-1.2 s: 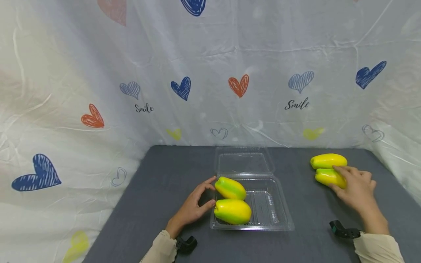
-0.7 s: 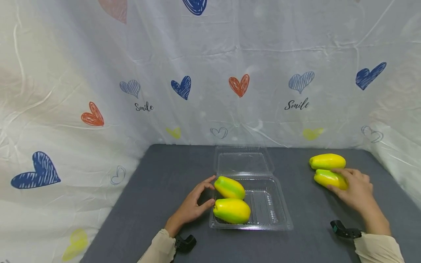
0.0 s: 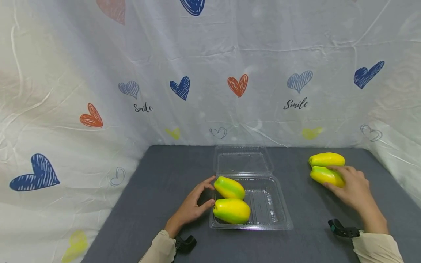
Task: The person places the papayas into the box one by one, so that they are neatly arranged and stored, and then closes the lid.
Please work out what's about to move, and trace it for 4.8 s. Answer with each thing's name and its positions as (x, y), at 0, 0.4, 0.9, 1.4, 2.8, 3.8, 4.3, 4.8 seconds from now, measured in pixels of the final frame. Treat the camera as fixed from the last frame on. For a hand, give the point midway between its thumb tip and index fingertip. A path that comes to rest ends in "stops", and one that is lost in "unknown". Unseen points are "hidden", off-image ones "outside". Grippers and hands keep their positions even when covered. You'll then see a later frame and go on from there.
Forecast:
yellow-green papaya: (327, 177) (322, 174) (317, 173) (311, 172) (289, 171) (261, 185) (258, 188) (258, 189)
right hand: (325, 176) (320, 173) (315, 173) (309, 172) (288, 172) (261, 185) (256, 188) (256, 189)

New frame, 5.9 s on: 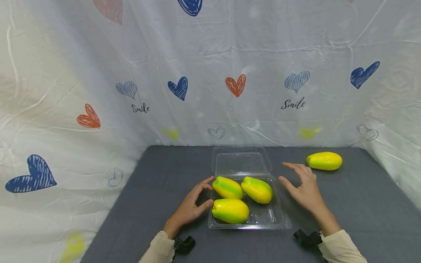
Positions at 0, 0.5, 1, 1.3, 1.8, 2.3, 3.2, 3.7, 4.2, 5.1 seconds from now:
right hand: (280, 172) (294, 168) (306, 166) (311, 165) (318, 164) (321, 161) (326, 157) (322, 157) (324, 160) (326, 160)

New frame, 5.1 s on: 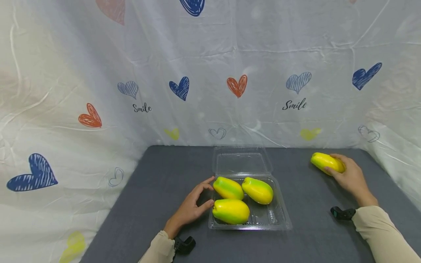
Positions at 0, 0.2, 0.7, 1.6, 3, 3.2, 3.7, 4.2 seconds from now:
yellow-green papaya: (328, 164) (327, 162) (313, 159) (279, 169) (261, 205) (262, 207) (262, 210) (262, 210)
right hand: (327, 161) (326, 159) (315, 158) (282, 169) (261, 203) (262, 207) (265, 196) (275, 163)

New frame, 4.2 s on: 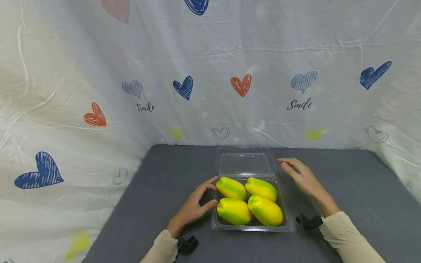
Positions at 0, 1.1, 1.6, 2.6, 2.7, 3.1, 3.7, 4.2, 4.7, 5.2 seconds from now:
right hand: (279, 164) (272, 156) (269, 156) (270, 151) (271, 151) (272, 150) (274, 151) (275, 154) (278, 158) (280, 164)

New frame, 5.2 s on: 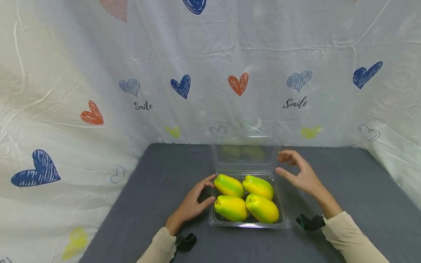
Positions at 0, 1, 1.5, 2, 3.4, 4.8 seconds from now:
clear plastic clamshell box: (248, 194) (250, 195) (250, 196) (251, 196) (249, 197) (246, 184)
right hand: (277, 162) (282, 177) (281, 187) (281, 191) (284, 192) (278, 190)

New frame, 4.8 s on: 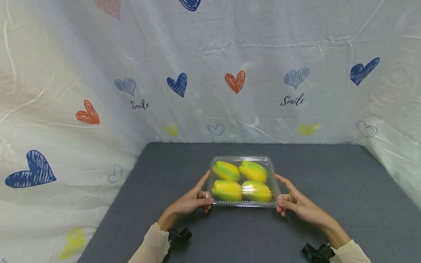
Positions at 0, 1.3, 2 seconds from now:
left hand: (210, 184) (211, 200) (210, 203)
right hand: (275, 187) (276, 203) (278, 204)

